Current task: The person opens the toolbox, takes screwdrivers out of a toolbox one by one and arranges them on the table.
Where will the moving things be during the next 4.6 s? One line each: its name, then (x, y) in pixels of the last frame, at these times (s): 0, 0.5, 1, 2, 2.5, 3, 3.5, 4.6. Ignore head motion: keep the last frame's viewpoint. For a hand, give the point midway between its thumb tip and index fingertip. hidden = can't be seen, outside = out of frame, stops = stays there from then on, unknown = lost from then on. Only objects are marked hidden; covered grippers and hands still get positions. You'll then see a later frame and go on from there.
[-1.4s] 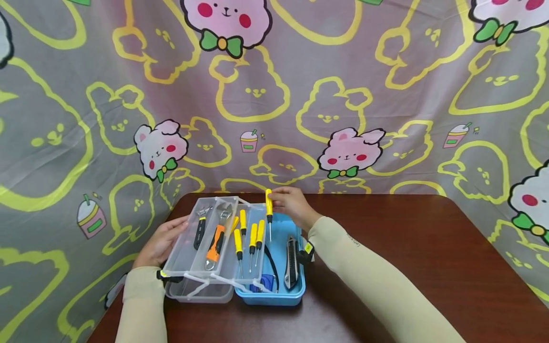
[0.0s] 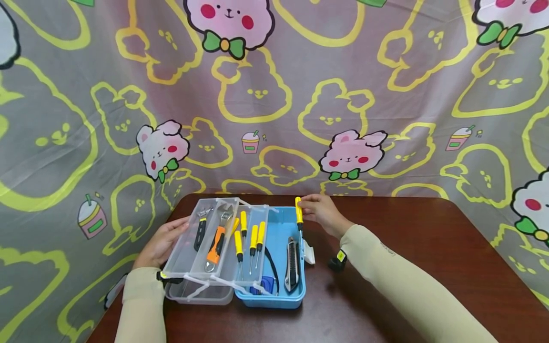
yellow-handled screwdriver: (299, 220) (309, 224) (317, 230) (337, 233) (343, 234) (345, 237) stops
right hand: (299, 203) (308, 207) (316, 212) (335, 215) (342, 216) (344, 221) (345, 224) (345, 226)

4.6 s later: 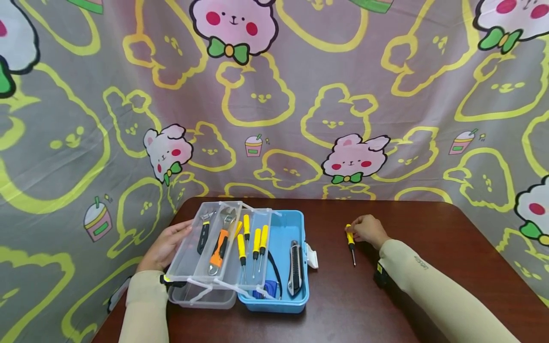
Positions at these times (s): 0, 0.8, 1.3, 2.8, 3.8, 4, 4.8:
right hand: (348, 230) (348, 229) (349, 227) (299, 232) (258, 235) (252, 237) (246, 239)

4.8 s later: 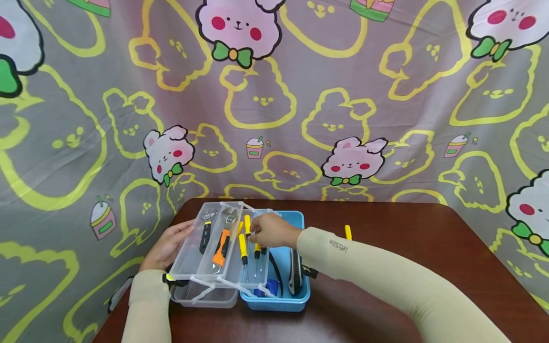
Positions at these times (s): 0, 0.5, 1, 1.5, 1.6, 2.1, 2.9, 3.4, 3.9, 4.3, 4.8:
right hand: (248, 238) (248, 243) (255, 243) (254, 243) (255, 243) (251, 245) (247, 233) (249, 230) (248, 232) (250, 231) (258, 225)

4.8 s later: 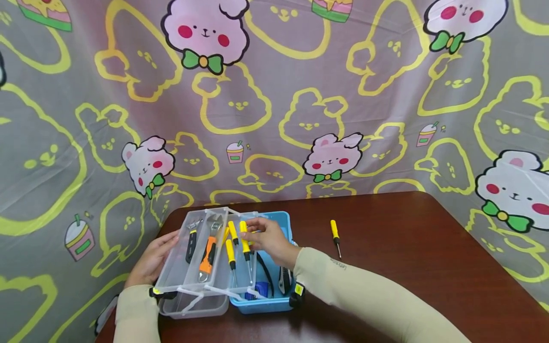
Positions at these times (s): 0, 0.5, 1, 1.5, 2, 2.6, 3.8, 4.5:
yellow-handled screwdriver: (246, 250) (252, 245) (268, 243) (285, 245) (300, 244) (316, 239) (330, 226) (339, 229)
right hand: (241, 229) (250, 223) (263, 222) (281, 225) (295, 224) (311, 219) (328, 208) (335, 211)

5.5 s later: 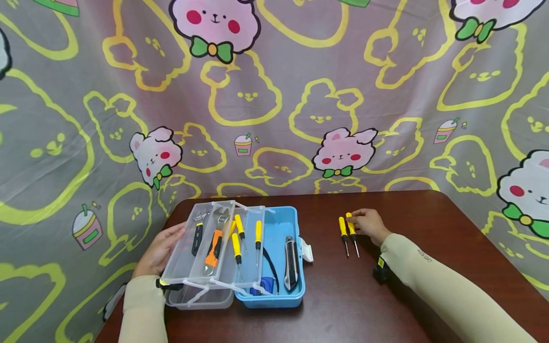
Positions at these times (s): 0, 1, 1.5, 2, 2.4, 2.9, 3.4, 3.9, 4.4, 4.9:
right hand: (349, 217) (347, 221) (347, 221) (348, 221) (349, 219) (331, 221) (304, 226) (274, 224) (259, 225) (245, 224)

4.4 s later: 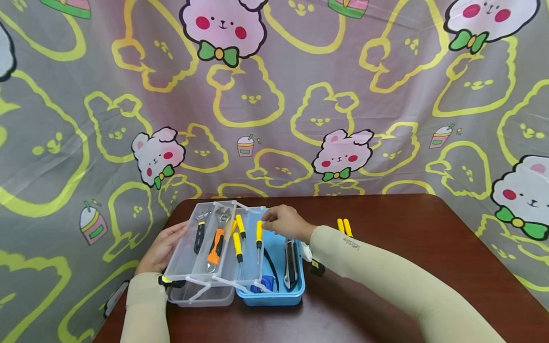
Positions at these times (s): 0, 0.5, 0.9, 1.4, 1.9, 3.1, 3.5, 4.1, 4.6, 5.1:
right hand: (260, 224) (247, 223) (241, 222) (239, 222) (236, 224) (236, 215) (239, 214) (239, 209) stops

